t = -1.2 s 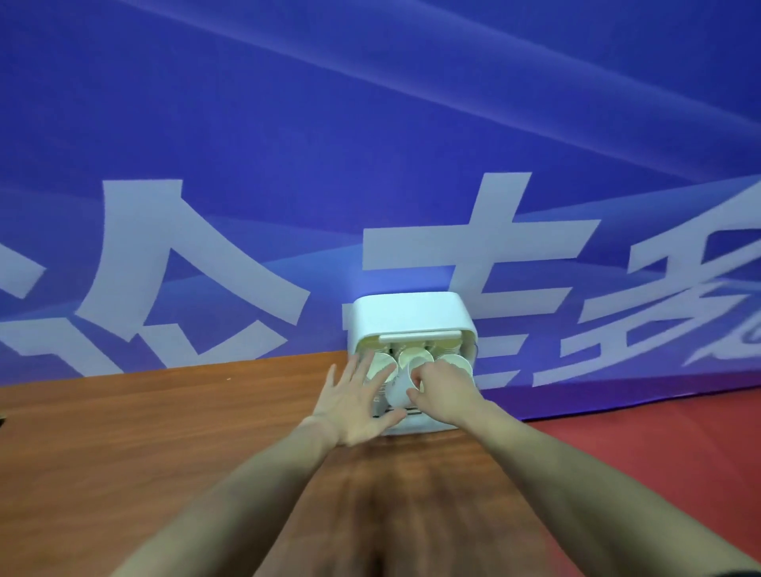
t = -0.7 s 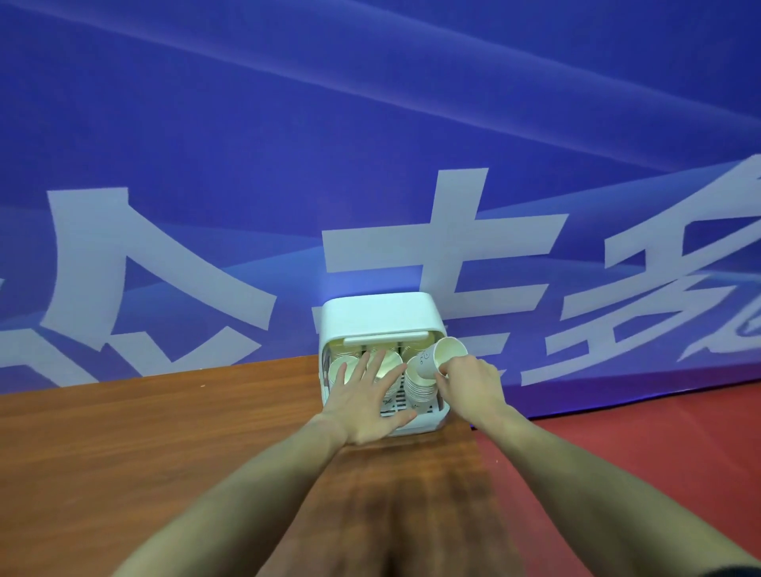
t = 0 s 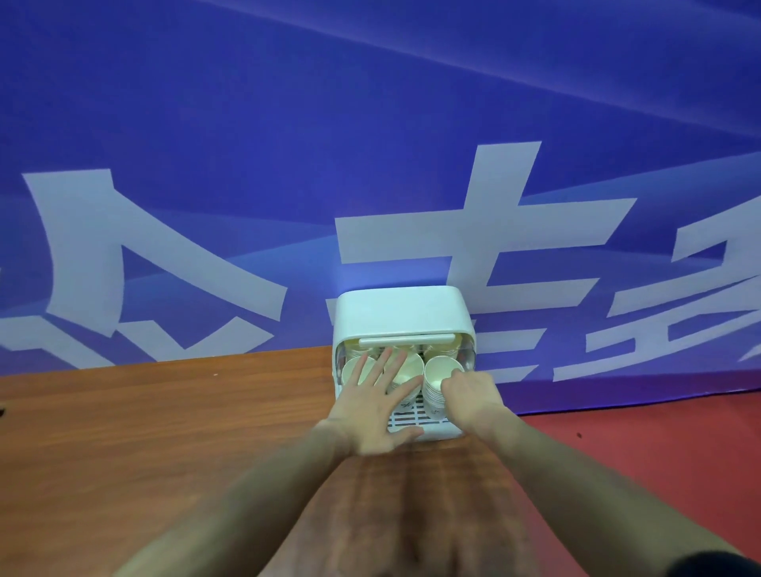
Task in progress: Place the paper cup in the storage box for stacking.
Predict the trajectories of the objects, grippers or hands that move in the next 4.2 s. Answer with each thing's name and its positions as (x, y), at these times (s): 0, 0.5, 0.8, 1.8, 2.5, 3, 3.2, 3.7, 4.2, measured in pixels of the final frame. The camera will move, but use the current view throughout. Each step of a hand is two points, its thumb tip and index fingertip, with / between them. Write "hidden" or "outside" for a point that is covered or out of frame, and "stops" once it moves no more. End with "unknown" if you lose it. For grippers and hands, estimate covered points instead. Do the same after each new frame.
stack of white paper cups: (438, 394) (438, 394) (438, 394) (452, 385) stops
left hand: (420, 425)/(420, 373) (422, 424)/(419, 370) (430, 401)/(408, 380) (442, 382)/(461, 385) (408, 413)/(416, 396) (404, 397)/(409, 382) (408, 397)/(413, 382) (353, 418)/(353, 410) (357, 409)/(370, 401)
right hand: (455, 396)/(453, 390) (454, 382)/(459, 363) (467, 366)/(463, 375) (474, 367)/(460, 369) (412, 423)/(409, 400) (410, 414)/(405, 384) (408, 417)/(405, 384) (381, 427)/(375, 406) (368, 425)/(358, 403)

